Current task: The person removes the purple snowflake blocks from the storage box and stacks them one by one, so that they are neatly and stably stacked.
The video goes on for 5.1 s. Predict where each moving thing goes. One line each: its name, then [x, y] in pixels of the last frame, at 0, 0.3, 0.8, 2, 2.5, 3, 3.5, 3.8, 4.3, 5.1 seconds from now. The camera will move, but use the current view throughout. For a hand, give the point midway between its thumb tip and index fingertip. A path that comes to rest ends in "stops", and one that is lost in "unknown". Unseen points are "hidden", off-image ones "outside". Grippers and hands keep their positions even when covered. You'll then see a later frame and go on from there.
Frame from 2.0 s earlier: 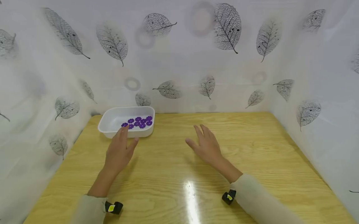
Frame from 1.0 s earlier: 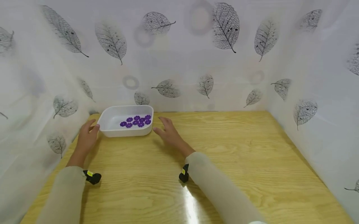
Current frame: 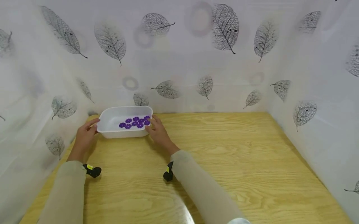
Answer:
white plastic storage box: [125, 122] [125, 122] [127, 123] [149, 129] [160, 133] [170, 136] [177, 137] [181, 138] [186, 139] [187, 140]
purple snowflake block: [122, 125] [122, 125] [124, 126] [144, 133] [154, 136] [163, 139] [169, 140] [173, 141] [177, 142] [177, 142]
purple snowflake block: [128, 126] [128, 126] [130, 127] [150, 134] [161, 138] [169, 141] [176, 142] [180, 143] [184, 144] [185, 145]
purple snowflake block: [128, 121] [128, 121] [130, 122] [149, 128] [159, 131] [168, 134] [174, 135] [178, 135] [182, 137] [183, 137]
left hand: [96, 121] [97, 122] [99, 123] [122, 133] [133, 136] [142, 139] [150, 140] [153, 141] [158, 141] [159, 142]
right hand: [147, 122] [146, 122] [150, 123] [173, 130] [186, 134] [196, 138] [204, 141] [208, 142] unknown

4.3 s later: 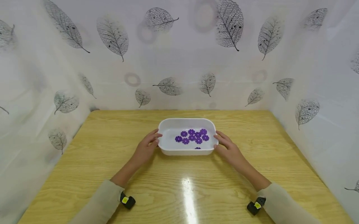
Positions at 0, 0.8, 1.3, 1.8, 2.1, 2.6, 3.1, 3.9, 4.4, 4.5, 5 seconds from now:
left hand: [160, 138] [161, 139] [160, 139] [160, 138] [167, 132] [180, 133] [180, 139] [181, 141] stops

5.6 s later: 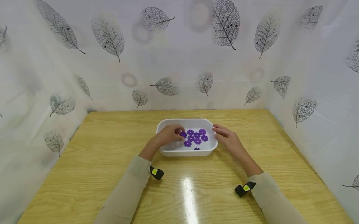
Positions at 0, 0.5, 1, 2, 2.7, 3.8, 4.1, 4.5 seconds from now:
purple snowflake block: [182, 134] [179, 129] [157, 128] [137, 138] [137, 140] hidden hidden [137, 140]
left hand: [184, 137] [181, 132] [158, 129] [137, 139] [137, 140] [149, 134] [163, 133] [181, 136]

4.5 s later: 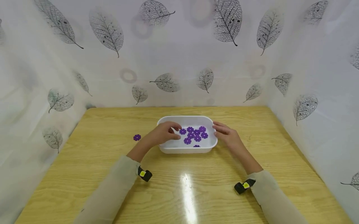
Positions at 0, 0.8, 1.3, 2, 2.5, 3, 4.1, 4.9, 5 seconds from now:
purple snowflake block: [187, 141] [188, 141] [188, 141] [188, 141] [188, 141] [188, 141] [188, 141] [184, 130] [182, 129]
left hand: [181, 133] [188, 140] [188, 142] [188, 142] [188, 142] [187, 142] [189, 143] [184, 131] [182, 131]

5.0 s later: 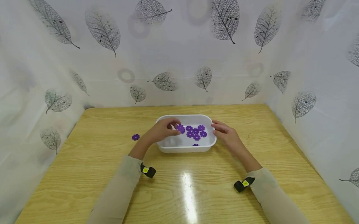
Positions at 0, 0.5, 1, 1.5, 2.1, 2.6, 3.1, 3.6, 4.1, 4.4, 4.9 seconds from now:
purple snowflake block: [180, 128] [169, 128] [150, 128] [134, 133] [135, 135] stops
left hand: [180, 130] [168, 130] [150, 130] [134, 134] [134, 137] [134, 137] [135, 137] [134, 137] [134, 137] [134, 137] [136, 131]

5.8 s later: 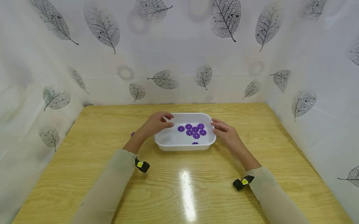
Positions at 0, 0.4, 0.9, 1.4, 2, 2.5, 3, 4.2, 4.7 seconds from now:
left hand: [173, 121] [179, 124] [180, 129] [181, 129] [181, 131] [182, 130] [183, 131] [185, 125] [177, 126]

